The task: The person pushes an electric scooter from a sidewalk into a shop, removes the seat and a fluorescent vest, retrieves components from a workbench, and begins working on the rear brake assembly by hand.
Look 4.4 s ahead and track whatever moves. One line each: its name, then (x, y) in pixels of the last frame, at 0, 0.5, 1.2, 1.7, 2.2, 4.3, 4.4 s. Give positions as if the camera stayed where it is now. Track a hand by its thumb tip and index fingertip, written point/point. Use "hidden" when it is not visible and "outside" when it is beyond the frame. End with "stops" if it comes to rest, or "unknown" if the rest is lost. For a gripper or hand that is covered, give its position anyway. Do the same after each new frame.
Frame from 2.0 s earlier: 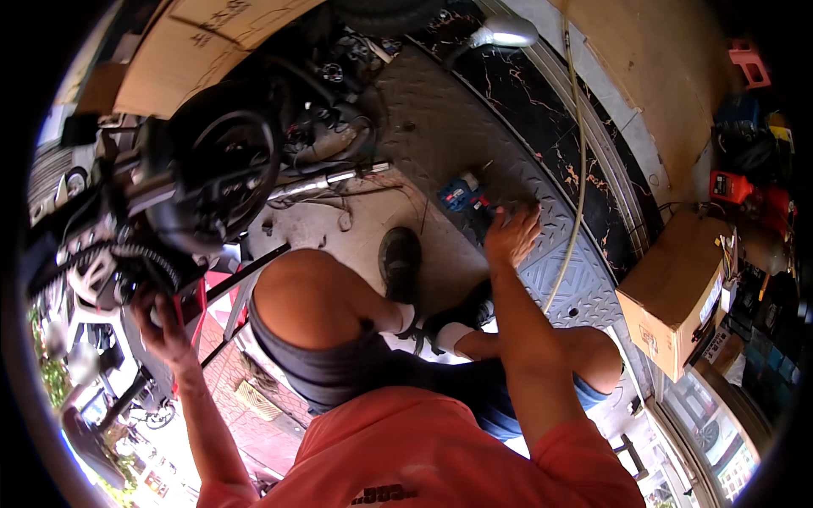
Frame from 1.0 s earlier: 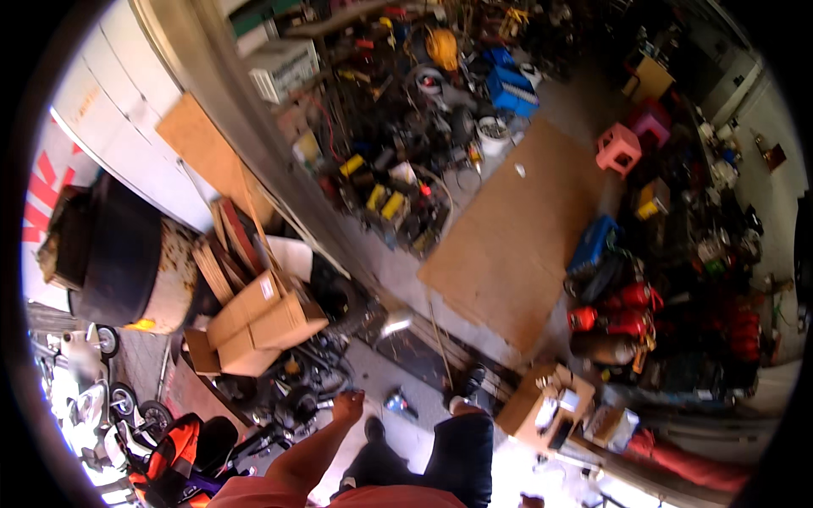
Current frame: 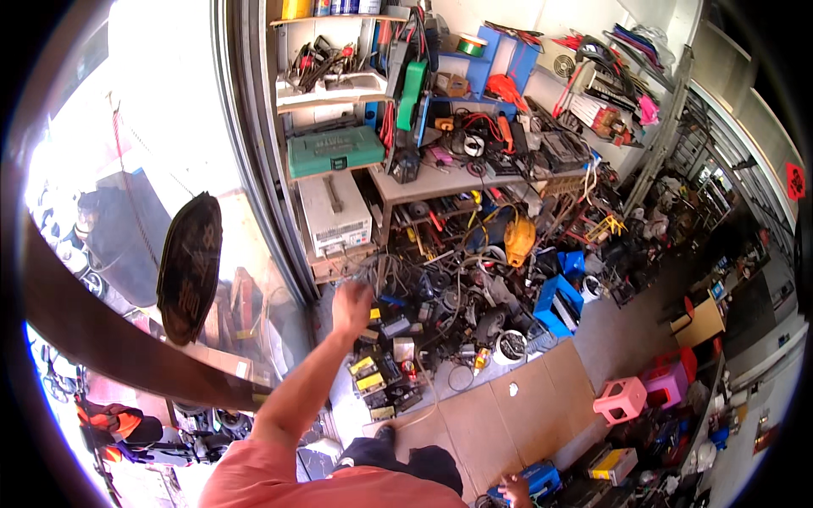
left hand: (369, 287)/(363, 286) (344, 58)/(340, 54) (302, 48)/(296, 44) (424, 203)/(418, 200) (404, 176)/(409, 174) (404, 166)/(408, 163) (405, 166)/(409, 163)
right hand: (497, 489)/(499, 488) (513, 409)/(511, 413) (522, 368)/(521, 371) (483, 329)/(485, 335) (422, 235)/(417, 235) (416, 226)/(416, 224) (416, 226)/(416, 224)

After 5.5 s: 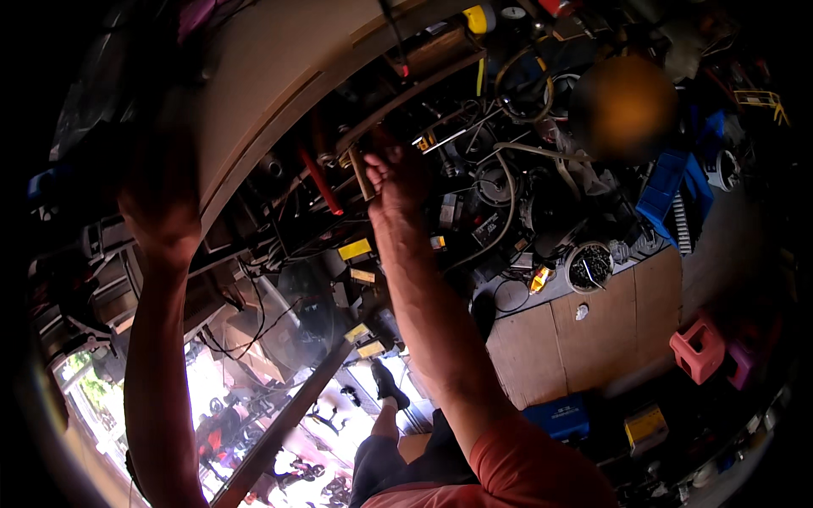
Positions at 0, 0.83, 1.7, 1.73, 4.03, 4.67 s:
left hand: (172, 160)/(173, 133) (413, 313)/(410, 294) (411, 441)/(410, 432) (407, 436)/(404, 427) (189, 86)/(188, 88) (446, 467)/(448, 462)
right hand: (390, 144)/(393, 135) (529, 339)/(527, 337) (562, 362)/(557, 363) (562, 359)/(556, 362) (506, 395)/(516, 387) (635, 300)/(639, 284)

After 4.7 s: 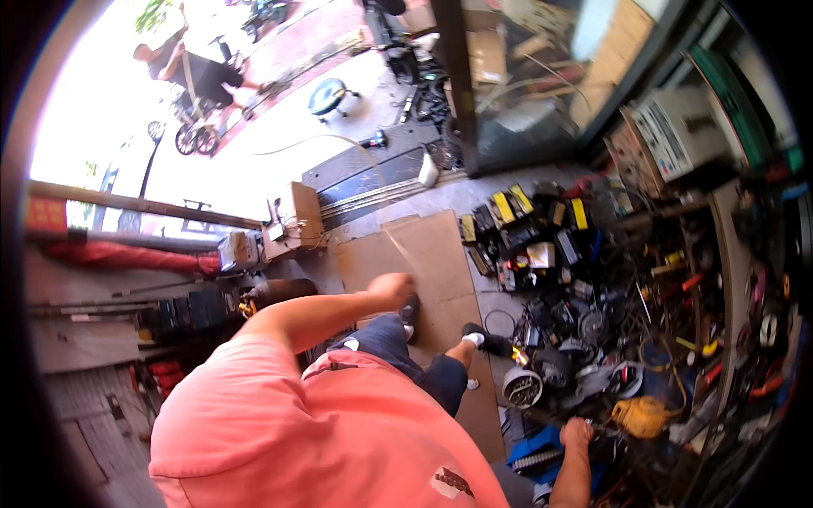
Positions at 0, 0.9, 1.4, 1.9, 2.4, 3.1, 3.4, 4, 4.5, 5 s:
small metal hex key: hidden hidden hidden hidden hidden hidden hidden hidden (341, 32) (339, 51)
long beige air hose: (400, 251) (400, 251) (400, 251) (361, 92) (388, 146) hidden hidden hidden hidden (415, 313)
left hand: (409, 290)/(409, 289) (288, 326)/(295, 327) (252, 230)/(260, 226) (243, 204)/(251, 201) (226, 200)/(233, 198) (260, 117)/(266, 120) (260, 102)/(265, 105) (292, 42)/(292, 46) (333, 40)/(332, 46) (305, 89)/(304, 93)
right hand: (561, 430)/(569, 430) (415, 260)/(422, 259) (353, 111)/(362, 113) (280, 75)/(302, 59) (289, 90)/(298, 94) (450, 306)/(438, 306) (352, 132)/(352, 132) (295, 39)/(294, 38) (344, 28)/(343, 31) (311, 64)/(313, 65)

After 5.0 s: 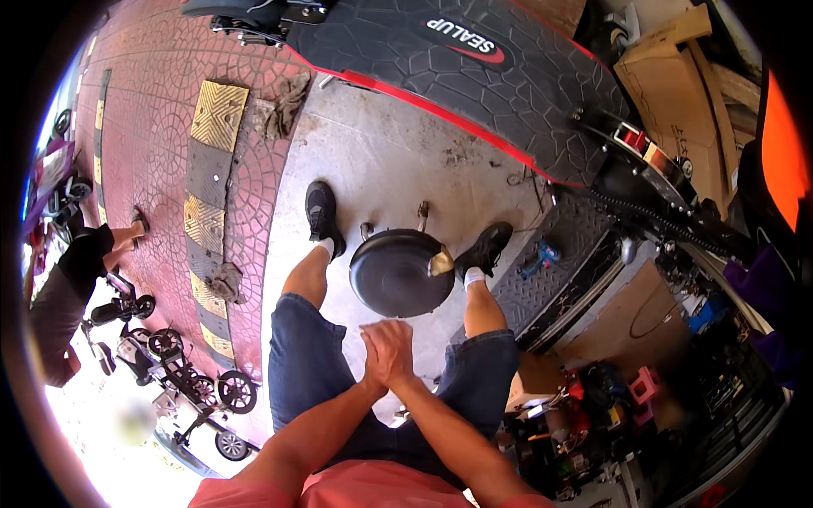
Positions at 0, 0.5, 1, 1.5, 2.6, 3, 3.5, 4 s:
small metal hex key: (489, 305) (430, 274) (458, 267) (487, 260) hidden hidden (590, 176) (591, 180)
left hand: (394, 344)/(405, 349) (400, 270)/(417, 273) (488, 208)/(488, 204) (590, 166)/(584, 139) (584, 164)/(584, 153) stops
right hand: (372, 337)/(371, 330) (432, 277)/(431, 268) (475, 189)/(470, 180) (501, 257)/(499, 251) (594, 172)/(599, 174) (590, 174)/(589, 181) (593, 178)/(598, 183) (593, 193)/(599, 187)

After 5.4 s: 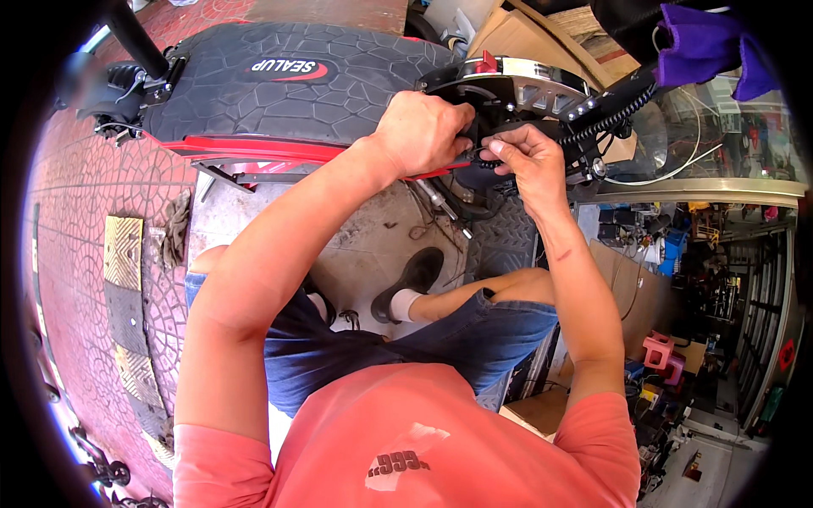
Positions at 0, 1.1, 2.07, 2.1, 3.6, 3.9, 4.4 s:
right hand: (493, 142)/(496, 142) (478, 148)/(476, 149) (491, 130)/(479, 140) (489, 130)/(478, 140) (484, 133)/(480, 140) (502, 135)/(481, 142) (500, 140)/(487, 139)

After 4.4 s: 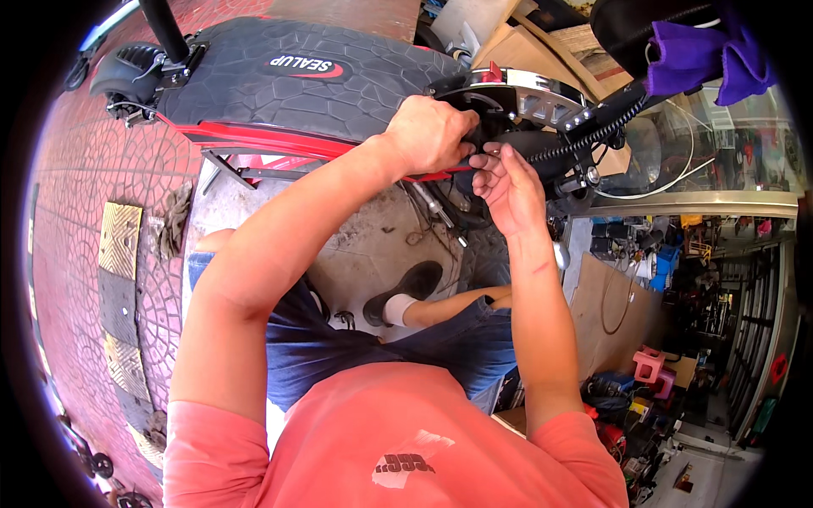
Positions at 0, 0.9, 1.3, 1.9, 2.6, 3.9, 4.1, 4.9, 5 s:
small metal hex key: (477, 156) (476, 159) (473, 158) (491, 212) (480, 232) (467, 196) (618, 207) (498, 73) (487, 76)
long dark bolt: hidden hidden hidden (474, 207) hidden hidden (344, 22) stops
left hand: (464, 146)/(460, 131) (468, 148)/(460, 130) (470, 149)/(457, 131) (501, 201)/(482, 220) (392, 29)/(362, 37) (455, 64)/(463, 66) (468, 80)/(482, 80) (456, 84)/(476, 86) (452, 82)/(475, 87)
right hand: (501, 147)/(489, 146) (492, 169)/(483, 165) (484, 161)/(484, 163) (493, 212)/(491, 216) (493, 245)/(479, 237) (489, 208)/(486, 201) (629, 220)/(626, 215) (512, 69)/(511, 71) (502, 71)/(501, 71)

